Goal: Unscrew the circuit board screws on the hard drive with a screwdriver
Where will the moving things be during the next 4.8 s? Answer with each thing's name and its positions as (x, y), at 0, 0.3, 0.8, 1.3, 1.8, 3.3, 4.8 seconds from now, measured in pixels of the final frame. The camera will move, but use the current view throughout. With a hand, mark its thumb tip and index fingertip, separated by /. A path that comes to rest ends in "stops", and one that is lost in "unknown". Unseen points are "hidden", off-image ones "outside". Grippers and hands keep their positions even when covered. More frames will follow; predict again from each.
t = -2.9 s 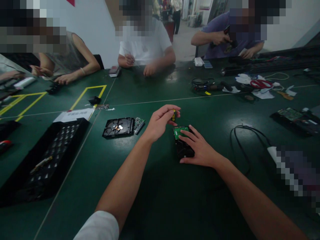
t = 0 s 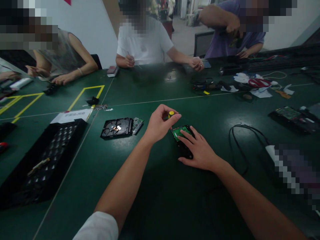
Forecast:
left hand: (181, 115)/(176, 113) (174, 109)/(179, 111) (180, 114)/(174, 114) (174, 110)/(178, 108) (178, 112)/(171, 113) (179, 114)/(180, 112) (174, 109)/(173, 111)

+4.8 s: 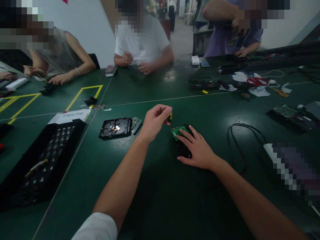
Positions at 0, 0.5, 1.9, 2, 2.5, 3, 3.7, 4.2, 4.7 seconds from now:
left hand: (172, 108)/(171, 110) (170, 108)/(176, 110) (177, 112)/(177, 112) (175, 110)/(178, 111) (176, 112)/(176, 110) (175, 110)/(172, 111) (176, 111)/(172, 112) (176, 110)/(177, 112) (176, 111)/(177, 108)

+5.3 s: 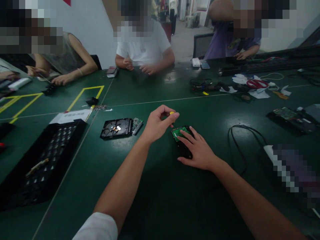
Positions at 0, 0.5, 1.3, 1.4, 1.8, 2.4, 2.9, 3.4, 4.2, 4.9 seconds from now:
left hand: (178, 114)/(176, 114) (174, 111)/(180, 110) (175, 111)/(179, 108) (176, 111)/(179, 108) (176, 114)/(178, 110) (178, 117)/(177, 111) (172, 109)/(174, 104) (170, 107)/(173, 104) (173, 111)/(174, 107) (176, 112)/(169, 111)

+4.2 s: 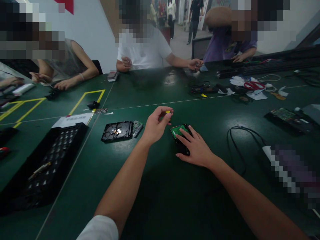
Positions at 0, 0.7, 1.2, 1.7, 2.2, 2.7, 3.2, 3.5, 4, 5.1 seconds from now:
left hand: (171, 114)/(172, 110) (174, 114)/(167, 113) (171, 112)/(172, 112) (173, 114)/(171, 110) (172, 114)/(173, 111) (170, 112)/(173, 110) (172, 113)/(174, 114) (169, 111)/(169, 111) (166, 109)/(171, 110) (169, 110)/(172, 109)

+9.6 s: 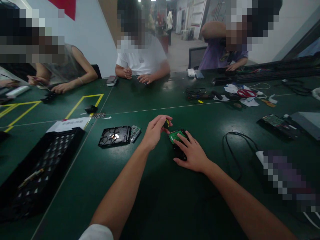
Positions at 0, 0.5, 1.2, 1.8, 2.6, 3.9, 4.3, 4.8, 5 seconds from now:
left hand: (167, 117)/(172, 119) (172, 120)/(169, 120) (173, 122)/(171, 118) (172, 121)/(165, 121) (166, 117)/(169, 120) (168, 118)/(172, 119) (170, 119)/(166, 120) stops

